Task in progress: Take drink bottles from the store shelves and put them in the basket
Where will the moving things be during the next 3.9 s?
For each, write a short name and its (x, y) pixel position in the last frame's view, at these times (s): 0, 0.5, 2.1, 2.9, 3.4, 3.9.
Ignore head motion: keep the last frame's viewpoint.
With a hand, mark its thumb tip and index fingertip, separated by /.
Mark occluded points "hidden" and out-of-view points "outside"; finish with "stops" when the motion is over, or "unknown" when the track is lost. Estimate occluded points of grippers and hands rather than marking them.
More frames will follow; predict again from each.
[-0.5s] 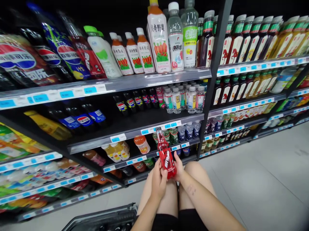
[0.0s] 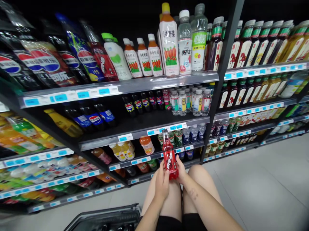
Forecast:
red drink bottle: (170, 159) (166, 160) hidden (89, 59) stops

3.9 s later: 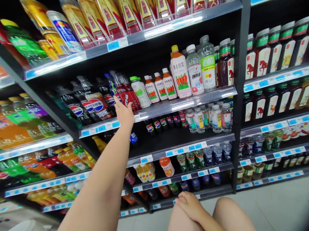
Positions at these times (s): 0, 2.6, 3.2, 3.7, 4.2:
white bottle with green cap: hidden outside (172, 201) (192, 175) (181, 184)
left hand: (131, 102)/(115, 96) outside (155, 202)/(157, 198) (181, 169)/(183, 167) unknown
right hand: (176, 200)/(177, 199) (179, 200)/(179, 196) (183, 220)/(190, 183) (201, 183)/(203, 179) (185, 206)/(189, 199)

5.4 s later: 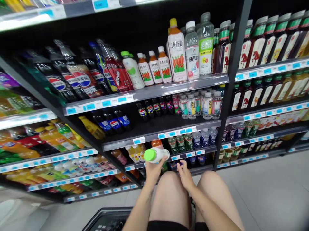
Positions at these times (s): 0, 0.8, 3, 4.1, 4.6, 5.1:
white bottle with green cap: (157, 155) (115, 60) (128, 71) stops
left hand: (167, 156)/(157, 149) (133, 68)/(116, 63) (125, 88)/(119, 89) unknown
right hand: (179, 163)/(179, 162) (178, 165)/(175, 164) (172, 169)/(171, 175) (172, 172)/(173, 177) (173, 172)/(173, 176) (173, 172)/(174, 174)

